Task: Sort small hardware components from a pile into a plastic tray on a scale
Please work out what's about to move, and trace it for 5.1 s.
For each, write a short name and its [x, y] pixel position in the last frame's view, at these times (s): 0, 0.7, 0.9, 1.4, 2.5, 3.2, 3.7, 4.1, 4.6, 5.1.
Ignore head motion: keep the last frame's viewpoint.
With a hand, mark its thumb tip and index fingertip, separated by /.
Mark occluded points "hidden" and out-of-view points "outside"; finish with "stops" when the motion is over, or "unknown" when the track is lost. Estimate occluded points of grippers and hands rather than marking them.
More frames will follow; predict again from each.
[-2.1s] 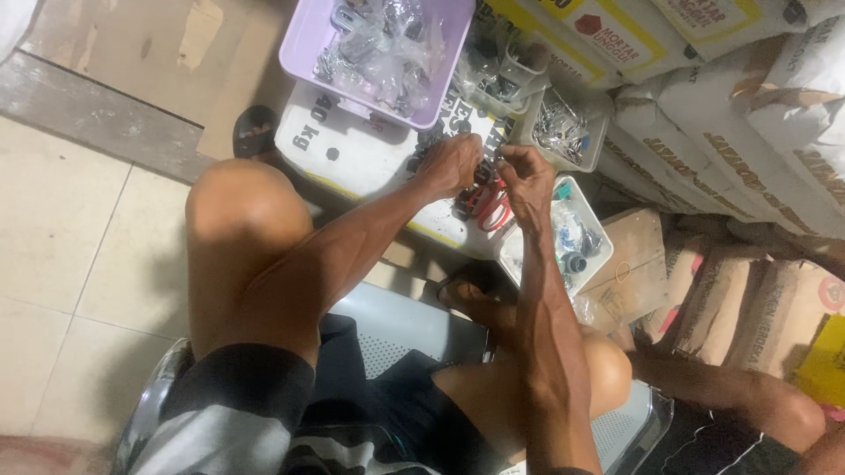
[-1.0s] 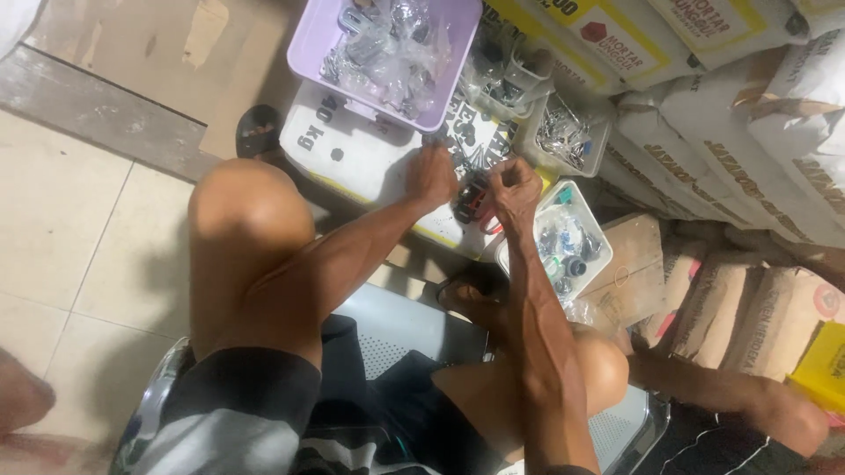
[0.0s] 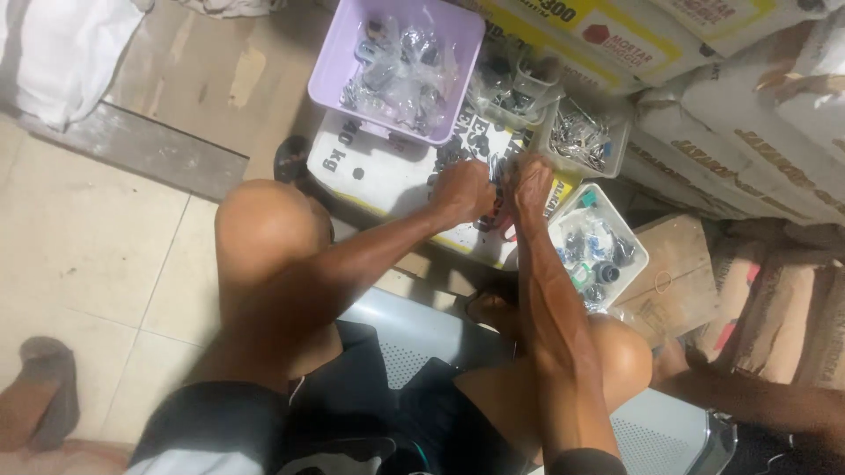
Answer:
small metal screw: [490, 185] [536, 162] [540, 163] [515, 170] [503, 185] hidden hidden hidden hidden hidden
small black washer: hidden [552, 157] [551, 164] [523, 172] [507, 184] hidden hidden hidden hidden hidden
left hand: [488, 190]/[479, 192] [531, 167]/[530, 174] [525, 169]/[524, 174] [495, 178]/[490, 183] [487, 177]/[484, 183] [475, 184]/[470, 188] [466, 204]/[460, 205] [472, 203]/[468, 205] [477, 197]/[472, 198] [503, 177]/[505, 178]
right hand: [501, 170]/[514, 170] [561, 153]/[567, 150] [552, 160]/[556, 159] [516, 178]/[516, 172] [509, 189]/[510, 182] [496, 186]/[496, 178] [523, 180]/[521, 178] [520, 189]/[521, 182] [524, 186]/[530, 182] [521, 166]/[526, 166]

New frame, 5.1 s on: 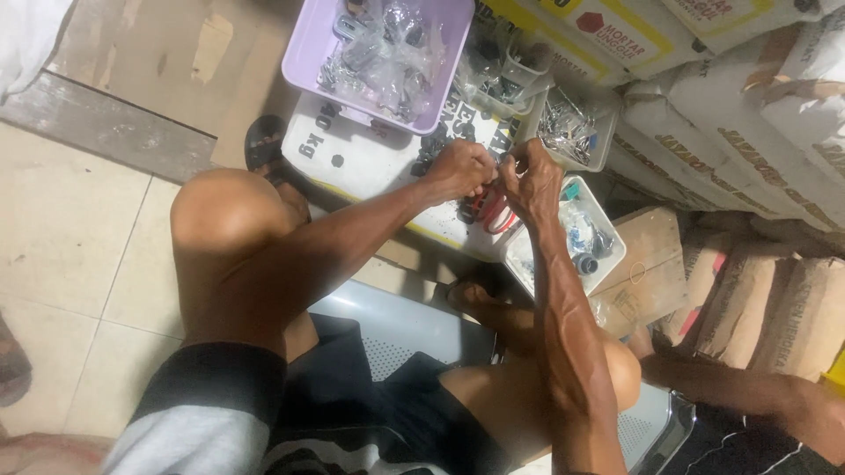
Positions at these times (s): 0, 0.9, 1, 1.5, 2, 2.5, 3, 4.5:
left hand: [491, 171]/[493, 172] [485, 162]/[485, 145] [490, 162]/[488, 162] [452, 168]/[449, 170] [456, 165]/[455, 173] [472, 173]/[470, 180] [491, 155]/[490, 162] [454, 166]/[452, 167]
right hand: [509, 159]/[514, 159] [508, 162]/[508, 154] [506, 163]/[507, 157] [504, 173]/[504, 170] [519, 168]/[514, 165] [504, 185]/[503, 181] [524, 162]/[521, 149] [489, 183]/[483, 176]

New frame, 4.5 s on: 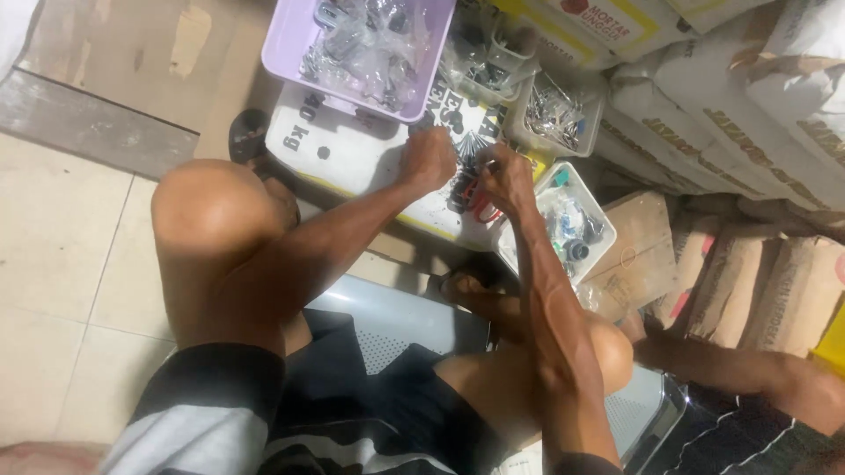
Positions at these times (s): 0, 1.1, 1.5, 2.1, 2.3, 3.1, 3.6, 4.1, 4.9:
small metal screw: hidden hidden hidden [498, 148] [488, 155] [498, 166] hidden hidden hidden
small metal screw: hidden hidden hidden hidden hidden hidden hidden [503, 148] [479, 158]
left hand: [446, 154]/[445, 156] [446, 150]/[446, 150] [452, 154]/[452, 153] [484, 151]/[478, 158] [480, 159]/[475, 164] [443, 154]/[445, 148] [451, 151]/[449, 157] [491, 163]/[500, 158] [461, 161]/[463, 167]
right hand: [483, 171]/[476, 164] [506, 158]/[508, 161] [515, 162]/[516, 166] [504, 149]/[507, 142] [489, 156]/[492, 151] [490, 165]/[488, 157] [497, 187]/[493, 180] [514, 158]/[514, 154] [482, 165]/[482, 152]

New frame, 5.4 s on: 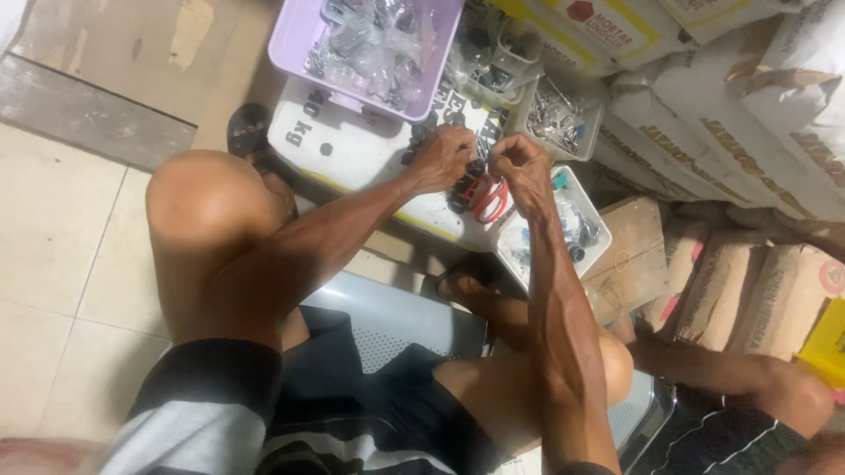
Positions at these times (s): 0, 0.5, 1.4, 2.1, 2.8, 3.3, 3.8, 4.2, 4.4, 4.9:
small metal screw: hidden hidden hidden hidden hidden hidden [548, 153] [522, 149] [528, 135] [507, 137]
left hand: [470, 152]/[469, 159] [477, 137]/[470, 133] [444, 161]/[440, 163] [493, 142]/[489, 147] [515, 145]/[511, 149] [524, 138]/[520, 145] [548, 142]/[549, 143] [522, 150]/[518, 150] [529, 126]/[515, 128] [507, 123]/[496, 132]
right hand: [493, 162]/[491, 152] [490, 153]/[490, 143] [497, 162]/[494, 152] [502, 159]/[502, 155] [519, 147]/[522, 156] [496, 160]/[524, 147] [556, 167]/[555, 174] [523, 159]/[523, 153] [515, 151]/[518, 117] [507, 144]/[508, 139]

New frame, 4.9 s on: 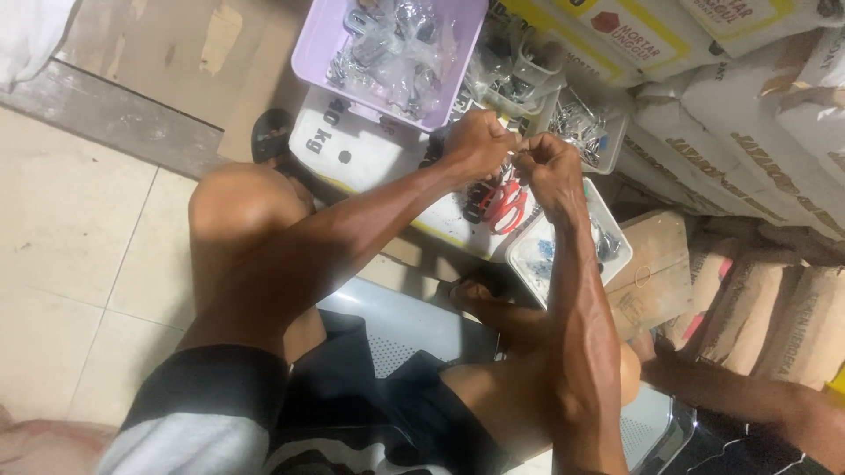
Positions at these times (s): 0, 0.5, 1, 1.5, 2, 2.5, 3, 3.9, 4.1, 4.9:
small metal screw: hidden hidden hidden hidden [514, 156] [515, 136] [518, 153] hidden hidden hidden
left hand: [517, 135]/[506, 144] [484, 148]/[487, 152] [504, 152]/[511, 150] [462, 161]/[462, 168] [509, 163]/[516, 157] [510, 137]/[510, 124] [512, 144]/[518, 140] [452, 182]/[456, 180] [451, 180]/[453, 173] [463, 171]/[462, 179]
right hand: [516, 156]/[518, 151] [519, 152]/[523, 138] [509, 165]/[517, 164] [553, 154]/[546, 156] [550, 155]/[548, 147] [540, 154]/[536, 147] [527, 158]/[523, 154] [491, 218]/[490, 207] [493, 211]/[493, 201] [510, 171]/[510, 168]

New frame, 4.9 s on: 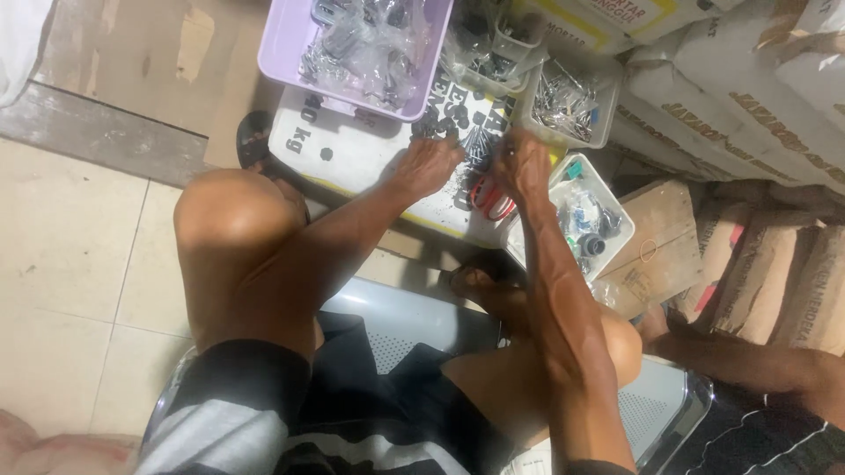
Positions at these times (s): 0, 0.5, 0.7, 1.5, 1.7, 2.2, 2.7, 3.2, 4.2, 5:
small metal screw: hidden hidden hidden [479, 146] [477, 145] [476, 140] [487, 132] [497, 114] hidden hidden
left hand: [451, 155]/[452, 164] [443, 152]/[443, 160] [447, 149]/[449, 154] [471, 148]/[475, 145] [466, 141]/[471, 129] [471, 135]/[472, 128] [481, 128]/[483, 123] [490, 106]/[490, 109] [466, 150]/[464, 136] [446, 153]/[445, 162]
right hand: [500, 151]/[501, 148] [484, 157]/[484, 155] [475, 165]/[483, 156] [479, 139]/[486, 149] [477, 140]/[481, 146] [485, 138]/[483, 144] [497, 135]/[496, 142] [497, 128]/[493, 104] [502, 146]/[520, 144] [470, 154]/[469, 156]

